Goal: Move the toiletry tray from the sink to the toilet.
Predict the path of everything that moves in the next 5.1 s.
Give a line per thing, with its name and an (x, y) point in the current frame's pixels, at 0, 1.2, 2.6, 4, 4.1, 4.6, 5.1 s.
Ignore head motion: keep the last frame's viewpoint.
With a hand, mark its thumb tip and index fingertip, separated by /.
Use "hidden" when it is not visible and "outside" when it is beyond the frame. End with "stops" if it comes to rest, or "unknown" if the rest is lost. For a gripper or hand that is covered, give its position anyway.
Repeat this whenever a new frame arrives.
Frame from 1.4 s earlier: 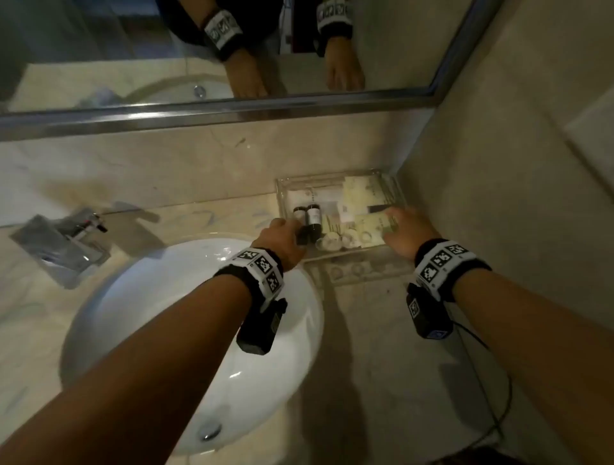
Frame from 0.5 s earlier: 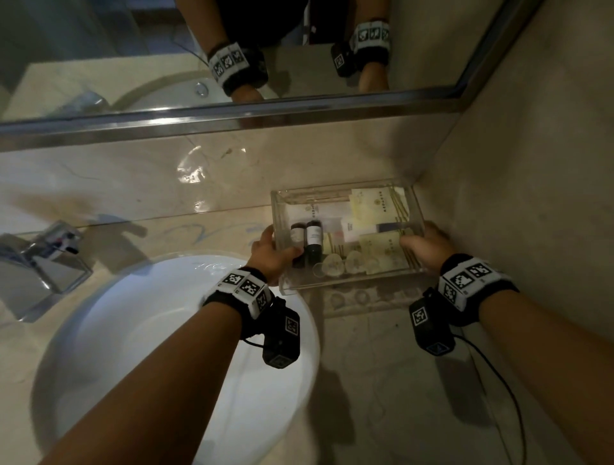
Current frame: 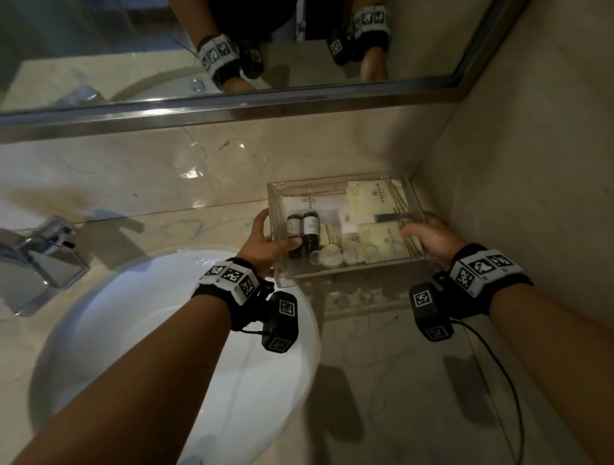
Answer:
clear plastic toiletry tray: (343, 228) (239, 338) outside outside outside outside outside
left hand: (298, 244)/(274, 213) (165, 385)/(119, 312) outside outside outside outside outside
right hand: (396, 233)/(407, 222) (321, 308)/(334, 263) outside/(26, 370) outside/(10, 290) outside/(8, 284) outside outside/(0, 296)

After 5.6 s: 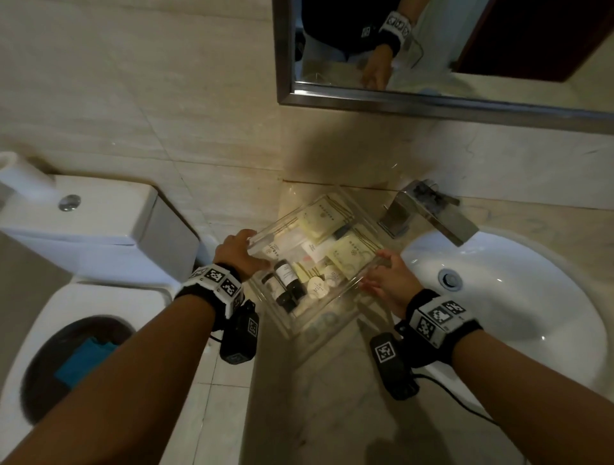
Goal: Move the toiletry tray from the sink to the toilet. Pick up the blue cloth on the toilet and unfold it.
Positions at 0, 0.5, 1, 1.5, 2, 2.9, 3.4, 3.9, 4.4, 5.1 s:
clear plastic toiletry tray: (317, 261) (318, 262) (329, 258) (337, 256) (333, 235) (332, 235) stops
left hand: (273, 265)/(254, 237) (276, 272)/(261, 245) (299, 291)/(279, 258) (309, 284)/(290, 253) (303, 259)/(286, 227) (285, 275)/(273, 243) (179, 350)/(160, 308) outside outside (39, 385)/(33, 370)
right hand: (362, 279)/(372, 254) (352, 280)/(367, 250) (375, 276)/(375, 247) (378, 277)/(382, 240) (369, 254)/(374, 221) (362, 269)/(367, 238) (269, 305)/(257, 275) (83, 393)/(72, 359) (23, 426)/(24, 395) (82, 354)/(80, 341)

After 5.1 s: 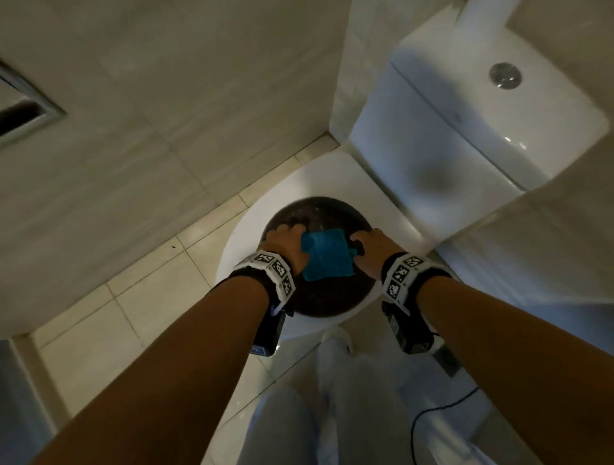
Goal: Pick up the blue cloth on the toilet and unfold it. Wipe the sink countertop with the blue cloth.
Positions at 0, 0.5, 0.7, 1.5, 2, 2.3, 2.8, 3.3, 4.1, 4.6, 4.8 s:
blue cloth: (328, 254) (328, 256) (330, 265) (461, 386) hidden hidden hidden hidden hidden hidden hidden
left hand: (307, 253)/(301, 227) (310, 251)/(308, 231) (311, 259)/(309, 249) (433, 360)/(426, 332) unknown
right hand: (354, 256)/(351, 235) (340, 250)/(336, 232) (345, 258)/(340, 249) (525, 379)/(500, 362) unknown

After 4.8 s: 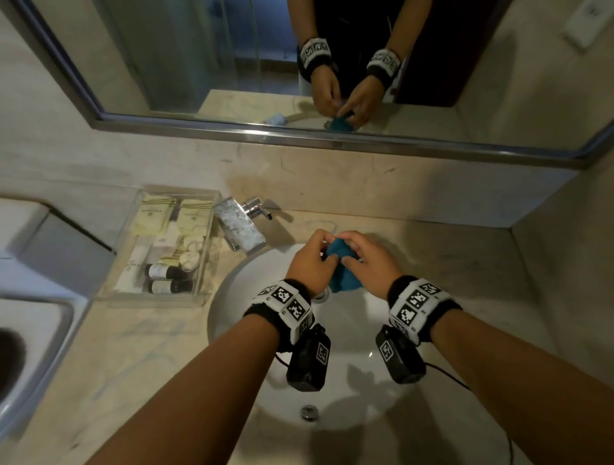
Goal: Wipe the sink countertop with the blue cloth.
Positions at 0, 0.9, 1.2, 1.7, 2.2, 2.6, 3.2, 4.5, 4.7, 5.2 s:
blue cloth: (342, 266) (301, 221) (290, 220) (292, 220) (330, 225) (329, 227) (335, 227) (374, 227) (366, 233) (356, 231)
left hand: (334, 257)/(338, 246) (299, 258)/(293, 230) (299, 258)/(294, 229) (297, 264)/(295, 232) (317, 237)/(309, 217) (323, 236)/(311, 213) (326, 236)/(313, 212) (336, 238)/(334, 213) (348, 238)/(343, 217) (349, 239)/(342, 216)
right hand: (344, 257)/(336, 236) (308, 216)/(298, 207) (297, 225)/(287, 221) (291, 222)/(295, 221) (326, 228)/(327, 229) (328, 235)/(322, 223) (336, 233)/(332, 222) (375, 233)/(371, 224) (370, 242)/(361, 229) (358, 240)/(350, 228)

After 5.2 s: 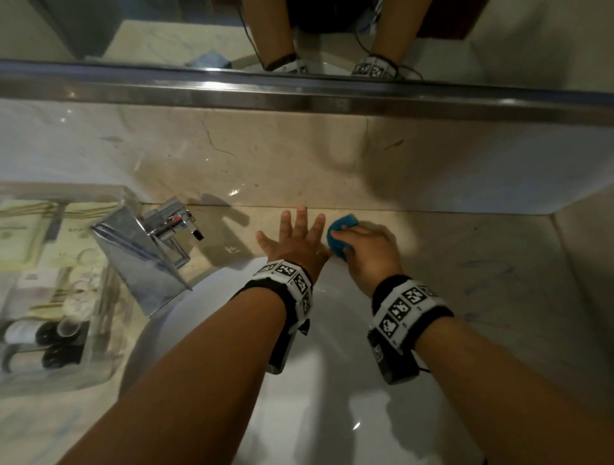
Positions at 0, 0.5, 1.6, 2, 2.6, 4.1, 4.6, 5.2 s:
blue cloth: (342, 235) (367, 239) (275, 221) (331, 226) (353, 224) (397, 225) (404, 229) (398, 225)
left hand: (331, 247)/(321, 212) (324, 249)/(316, 217) (249, 289)/(231, 248) (287, 244)/(283, 212) (315, 249)/(292, 210) (349, 256)/(331, 212) stops
right hand: (345, 249)/(333, 229) (372, 247)/(360, 227) (287, 228)/(267, 221) (341, 233)/(319, 223) (358, 237)/(343, 213) (401, 237)/(394, 212) (401, 231)/(407, 216) (409, 231)/(397, 219)

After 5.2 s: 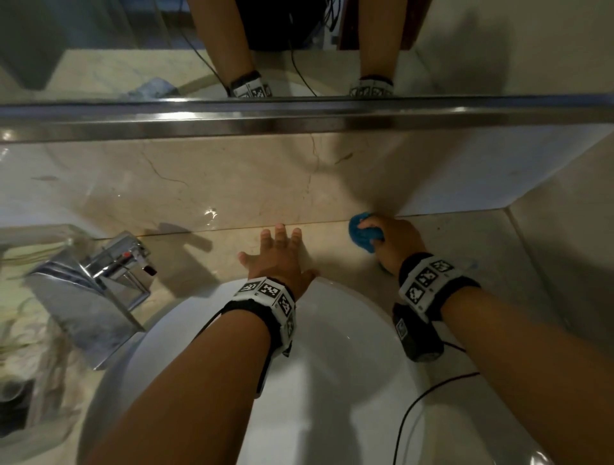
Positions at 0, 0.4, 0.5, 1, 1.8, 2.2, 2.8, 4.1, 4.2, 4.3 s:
blue cloth: (364, 232) (337, 254) (339, 259) (379, 230) (356, 249) (351, 250) (361, 244) (379, 248) (374, 260) (379, 256)
left hand: (317, 268)/(296, 225) (317, 268)/(296, 225) (317, 269)/(295, 229) (350, 274)/(341, 228) (350, 279)/(330, 222) (350, 281)/(331, 222) (350, 282)/(329, 222) (370, 288)/(354, 222) (373, 297)/(355, 228) (371, 299)/(354, 229)
right hand: (374, 237)/(362, 226) (345, 272)/(334, 249) (346, 278)/(335, 258) (384, 241)/(380, 220) (360, 259)/(350, 241) (358, 267)/(350, 252) (361, 267)/(366, 257) (383, 268)/(377, 247) (377, 279)/(369, 257) (383, 264)/(377, 248)

